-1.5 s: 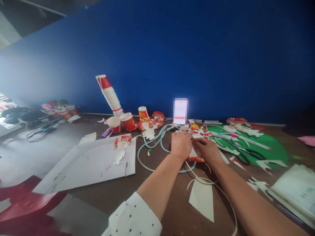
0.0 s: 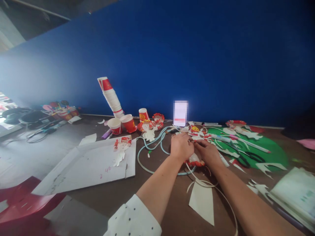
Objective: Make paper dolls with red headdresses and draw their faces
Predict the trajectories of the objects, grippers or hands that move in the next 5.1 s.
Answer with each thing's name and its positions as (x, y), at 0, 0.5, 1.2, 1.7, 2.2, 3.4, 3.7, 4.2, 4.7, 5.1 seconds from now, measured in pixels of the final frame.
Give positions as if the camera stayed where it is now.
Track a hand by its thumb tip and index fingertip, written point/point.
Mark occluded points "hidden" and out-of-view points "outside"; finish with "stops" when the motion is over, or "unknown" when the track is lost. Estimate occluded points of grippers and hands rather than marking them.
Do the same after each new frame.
left hand: (189, 142)/(192, 141) (186, 140)/(191, 137) (187, 139)/(193, 136) (197, 142)/(198, 138) (194, 139)/(194, 138) stops

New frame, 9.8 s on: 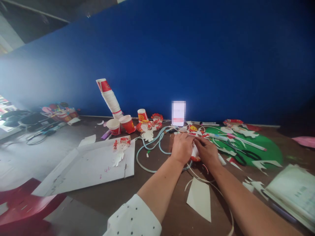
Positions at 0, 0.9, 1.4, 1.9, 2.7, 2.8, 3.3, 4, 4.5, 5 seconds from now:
paper doll with red headdress: (195, 151) (192, 151) (193, 151) (197, 150) (192, 139) stops
left hand: (192, 140)/(195, 139) (191, 138)/(193, 134) (192, 139)/(194, 131) (196, 141)/(195, 130) (191, 140)/(189, 136) stops
right hand: (194, 139)/(191, 137) (193, 139)/(189, 138) (192, 138)/(191, 140) (196, 135)/(194, 137) (198, 135)/(199, 131) (197, 135)/(198, 131) (196, 136)/(198, 132) (195, 137)/(198, 134) (202, 130)/(199, 133) (197, 135)/(197, 135)

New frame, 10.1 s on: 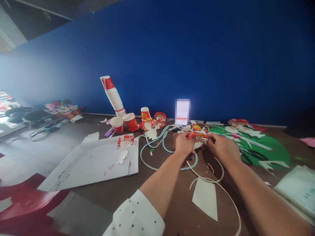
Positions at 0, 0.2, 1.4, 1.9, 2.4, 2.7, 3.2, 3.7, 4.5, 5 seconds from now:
left hand: (195, 138)/(196, 136) (195, 139)/(195, 136) (196, 140)/(196, 137) (195, 139)/(196, 138) (191, 138)/(192, 136) (191, 137)/(192, 135) (191, 137)/(192, 134) (193, 139)/(195, 134) (190, 135)/(191, 133) (187, 136)/(189, 134)
right hand: (209, 139)/(207, 137) (209, 139)/(207, 138) (209, 140)/(209, 140) (210, 140)/(209, 141) (208, 137)/(206, 137) (207, 137)/(205, 135) (204, 138)/(205, 140) (203, 139)/(207, 141) (208, 128)/(203, 132) (199, 134)/(198, 135)

